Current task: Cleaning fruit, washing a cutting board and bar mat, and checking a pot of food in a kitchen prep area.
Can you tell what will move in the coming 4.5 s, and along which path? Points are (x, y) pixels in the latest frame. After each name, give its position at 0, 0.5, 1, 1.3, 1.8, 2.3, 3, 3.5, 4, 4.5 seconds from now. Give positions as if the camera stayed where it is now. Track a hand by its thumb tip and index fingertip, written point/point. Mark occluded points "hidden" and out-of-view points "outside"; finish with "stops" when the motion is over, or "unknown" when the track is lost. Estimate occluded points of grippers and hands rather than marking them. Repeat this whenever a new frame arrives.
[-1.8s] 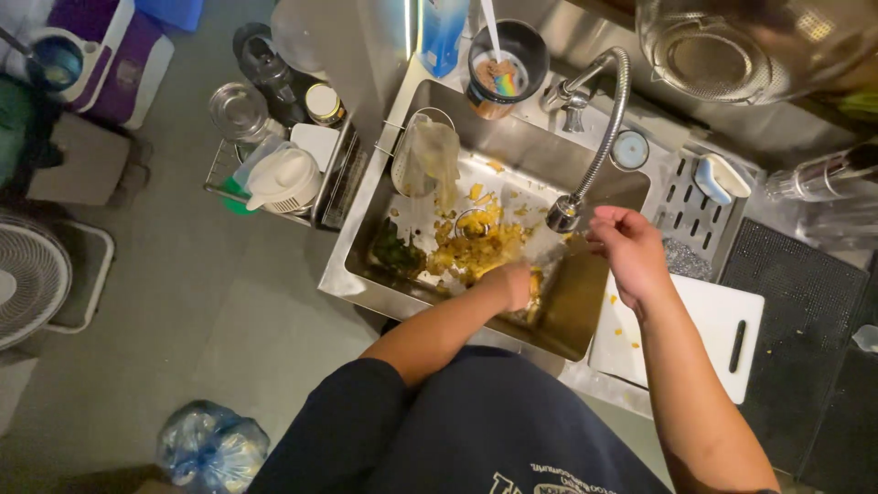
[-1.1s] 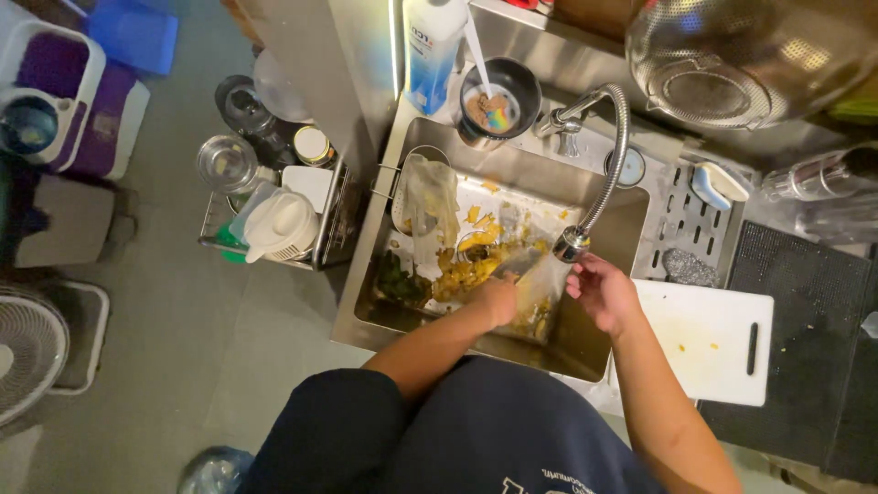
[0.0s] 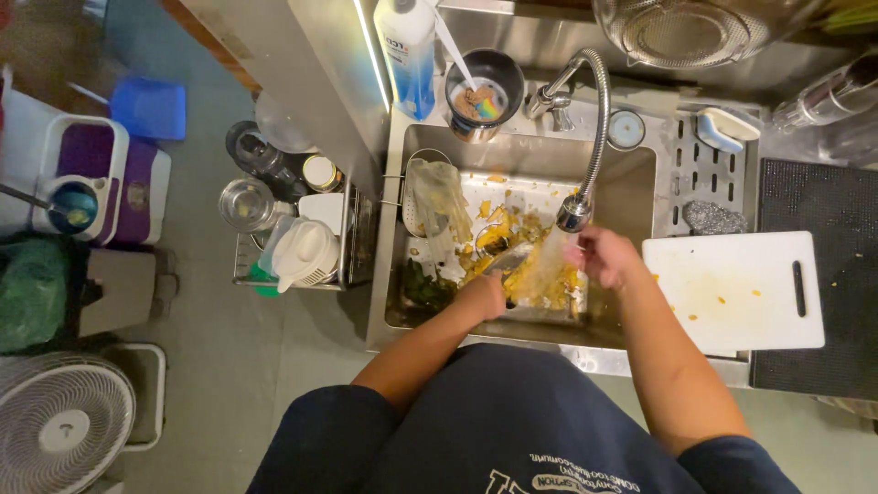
kitchen knife with brown handle: (506, 261) (550, 257) (557, 250) (551, 251) (544, 254) (523, 245) (551, 248) (519, 243) (560, 244) (556, 248)
rainbow sponge brush with white handle: (473, 86) (473, 86) (473, 86) (473, 86) (473, 86) (473, 86) (438, 72) (462, 58) (503, 98) (490, 100)
left hand: (496, 293)/(495, 276) (529, 290)/(532, 274) (544, 281)/(546, 269) (536, 281)/(540, 265) (531, 283)/(531, 263) (516, 275)/(513, 253) (530, 277)/(527, 253) (506, 278)/(497, 248) (537, 279)/(540, 249) (545, 277)/(533, 250)
right hand: (583, 228)/(574, 229) (617, 214)/(607, 213) (595, 212)/(592, 200) (590, 212)/(591, 201) (595, 208)/(593, 207) (582, 235)/(580, 231) (462, 98)/(464, 85) (469, 42)/(470, 36) (528, 129)/(516, 119) (529, 149)/(521, 123)

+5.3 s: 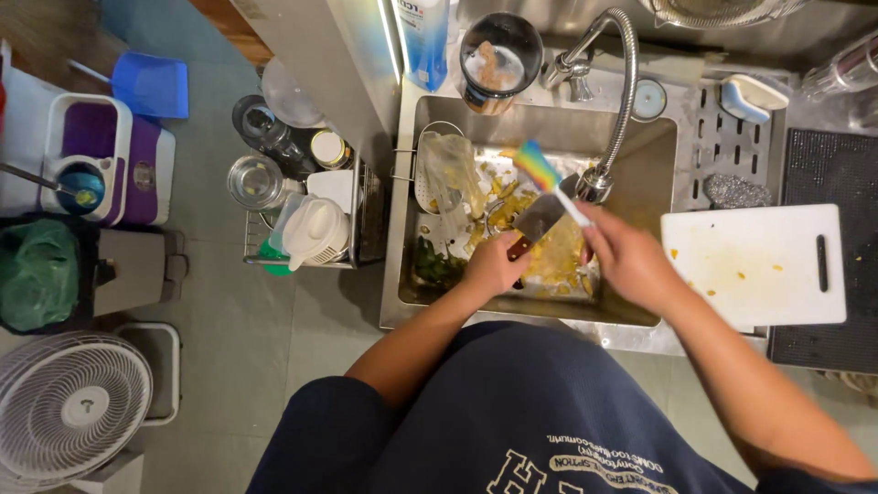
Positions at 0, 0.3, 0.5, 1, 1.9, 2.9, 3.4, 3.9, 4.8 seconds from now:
kitchen knife with brown handle: (538, 220) (544, 206) (539, 206) (513, 224) (507, 211) (516, 234) (559, 237) (566, 236) (565, 225)
rainbow sponge brush with white handle: (554, 189) (546, 232) (524, 241) (561, 205) (517, 239) (533, 77) (502, 76) stops
left hand: (529, 256)/(523, 245) (521, 255)/(515, 245) (515, 256)/(510, 246) (495, 266)/(488, 248) (476, 231)/(490, 242) (500, 242)/(505, 254) (549, 235)/(553, 243) (551, 260)/(551, 245) (574, 219)/(573, 212)
right hand: (585, 231)/(574, 203) (570, 269)/(563, 246) (563, 274)/(555, 248) (572, 251)/(569, 226) (556, 278)/(547, 245) (553, 102)/(531, 114) (615, 298)/(603, 295) (613, 316)/(601, 306) (665, 311)/(654, 298)

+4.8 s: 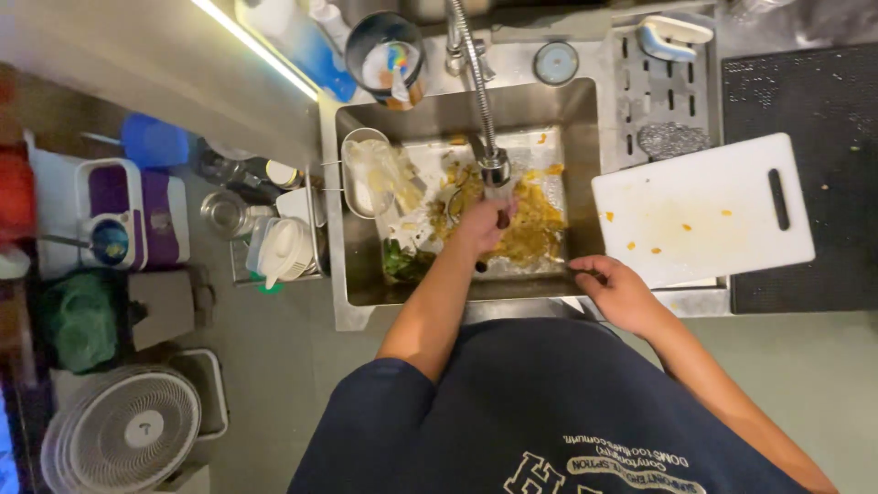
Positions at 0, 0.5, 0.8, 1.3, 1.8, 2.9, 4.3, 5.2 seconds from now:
kitchen knife with brown handle: (501, 203) (544, 199) (556, 189) (601, 207) (614, 178) (569, 200) (542, 208) outside
left hand: (507, 196)/(508, 189) (529, 193)/(559, 192) (554, 202)/(575, 200) (520, 191)/(522, 191) (506, 183)/(506, 181) (513, 195)/(509, 193) (488, 204)/(487, 205) (590, 236)/(584, 236)
right hand: (579, 280)/(574, 268) (596, 247)/(592, 219) (584, 227)/(588, 192) (651, 229)/(652, 206) (692, 191)/(683, 167) (641, 203)/(639, 187) (603, 182)/(592, 183) outside

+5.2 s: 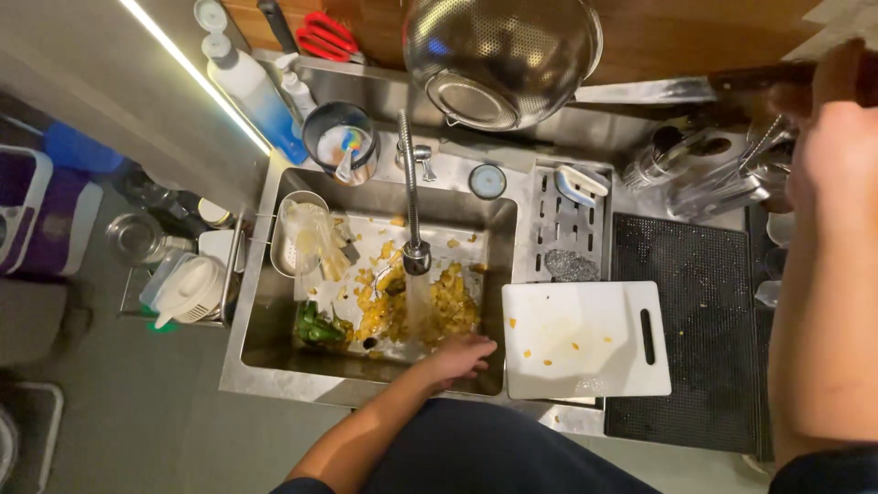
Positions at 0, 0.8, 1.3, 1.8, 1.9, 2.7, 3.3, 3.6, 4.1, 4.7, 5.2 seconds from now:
rainbow sponge brush with white handle: (347, 155) (347, 155) (347, 155) (347, 155) (347, 155) (347, 155) (347, 155) (347, 155) (336, 178) (301, 278) (325, 279)
white cutting board: (586, 339) (586, 339) (588, 330) (559, 336) (539, 341) (401, 291) (389, 302) (344, 309) (269, 285) (276, 275) (241, 271)
left hand: (491, 343)/(489, 341) (516, 348)/(503, 345) (516, 347)/(507, 343) (478, 347)/(478, 341) (453, 341)/(454, 335) (380, 304)/(388, 298) (389, 308)/(399, 288) (331, 307)/(343, 297) (237, 285)/(265, 280) (245, 259)/(282, 261) (224, 265)/(255, 248)

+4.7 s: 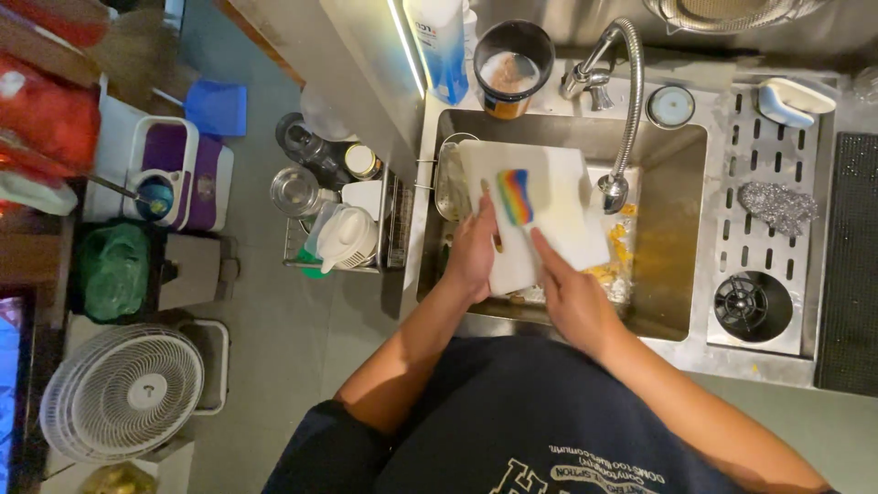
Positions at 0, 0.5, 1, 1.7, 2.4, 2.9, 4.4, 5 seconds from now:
rainbow sponge brush with white handle: (524, 221) (529, 223) (511, 238) (574, 223) (502, 182) (558, 80) (531, 70) (531, 70)
white cutting board: (535, 215) (508, 211) (504, 199) (493, 193) (524, 229) (528, 245) (607, 236) (600, 236)
left hand: (484, 201)/(511, 203) (475, 206)/(489, 189) (470, 189)/(491, 180) (453, 180)/(478, 171) (478, 207)/(506, 213) (492, 227)/(511, 227) (557, 225)/(574, 230) (599, 266)/(594, 236)
right hand: (546, 270)/(538, 227) (544, 271)/(542, 229) (534, 293)/(522, 246) (574, 271)/(573, 234) (532, 234)/(519, 190) (591, 83)/(563, 79) (595, 231)/(605, 208) (594, 228)/(580, 239)

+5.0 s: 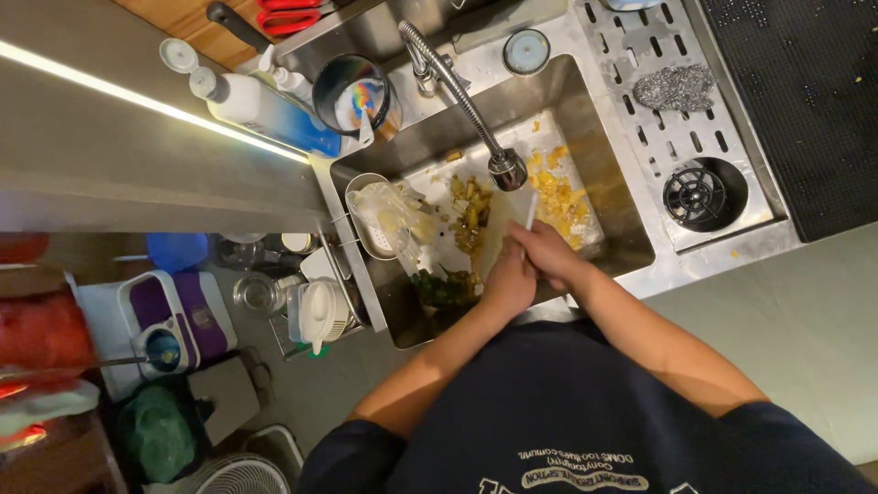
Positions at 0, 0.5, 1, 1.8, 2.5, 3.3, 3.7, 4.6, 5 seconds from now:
white cutting board: (510, 233) (586, 239) (612, 227) outside outside outside stops
black rubber bar mat: (809, 110) (809, 110) (809, 110) (809, 110) (809, 110) (809, 110) (809, 110) (811, 191) (824, 200)
left hand: (532, 254)/(519, 226) (510, 214)/(496, 200) (524, 229)/(526, 232) (548, 219)/(549, 208) (534, 273)/(533, 266) (731, 121)/(718, 113) (761, 39)/(745, 11) (787, 48)/(758, 54) (618, 200)/(622, 203)
right hand: (510, 222)/(509, 233) (651, 222)/(622, 229) (693, 188)/(651, 179) outside outside outside outside outside outside

